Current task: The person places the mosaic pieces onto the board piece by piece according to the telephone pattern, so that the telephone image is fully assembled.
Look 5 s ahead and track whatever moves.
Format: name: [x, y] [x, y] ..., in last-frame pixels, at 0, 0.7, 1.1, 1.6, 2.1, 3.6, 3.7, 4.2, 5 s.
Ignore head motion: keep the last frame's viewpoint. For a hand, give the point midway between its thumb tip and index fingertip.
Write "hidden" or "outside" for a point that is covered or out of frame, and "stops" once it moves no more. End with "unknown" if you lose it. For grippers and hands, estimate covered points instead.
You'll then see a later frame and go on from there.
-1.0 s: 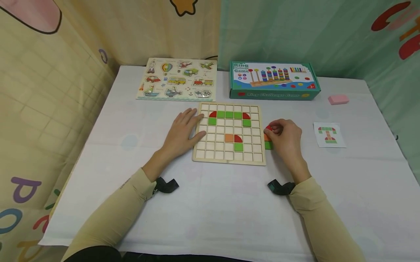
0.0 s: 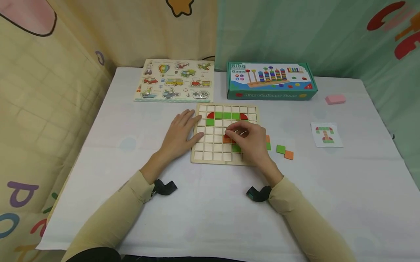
red quarter-circle tile: [226, 136] [218, 143] [218, 142] stops
orange square tile: [268, 138] [268, 138] [268, 138] [268, 138] [268, 138] [266, 139] [266, 139] [258, 128] [230, 131]
right hand: [227, 130] [217, 140] [216, 141] [216, 139] [218, 139] [264, 137] [264, 138] [256, 127] [230, 129]

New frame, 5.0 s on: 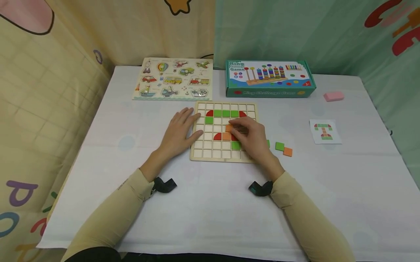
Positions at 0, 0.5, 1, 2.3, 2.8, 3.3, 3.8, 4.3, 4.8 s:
green square tile: [268, 143] [268, 143] [268, 143] [265, 143] [264, 142] [237, 139] [225, 145] stops
right hand: [229, 127] [226, 131] [227, 130] [266, 138] [265, 140] [238, 137] [226, 143] stops

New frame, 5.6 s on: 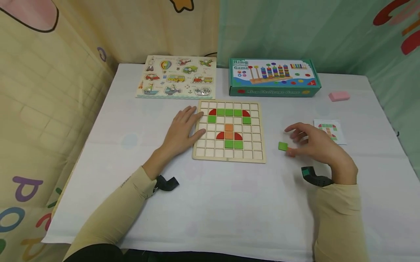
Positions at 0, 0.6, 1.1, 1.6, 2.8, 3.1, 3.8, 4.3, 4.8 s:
orange square tile: [291, 153] [291, 150] [277, 138] [231, 117] stops
right hand: [283, 142] [288, 151] [274, 137] [229, 116] [230, 114] [232, 108] [237, 109] [261, 119] [277, 144]

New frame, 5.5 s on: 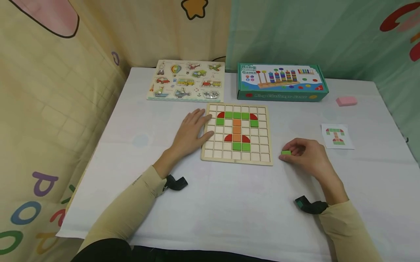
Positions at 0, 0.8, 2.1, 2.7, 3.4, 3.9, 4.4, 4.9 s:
green square tile: [285, 153] [231, 145] [227, 146] stops
right hand: [283, 154] [231, 143] [229, 139] [240, 135] [234, 130] [233, 135] [247, 134] unknown

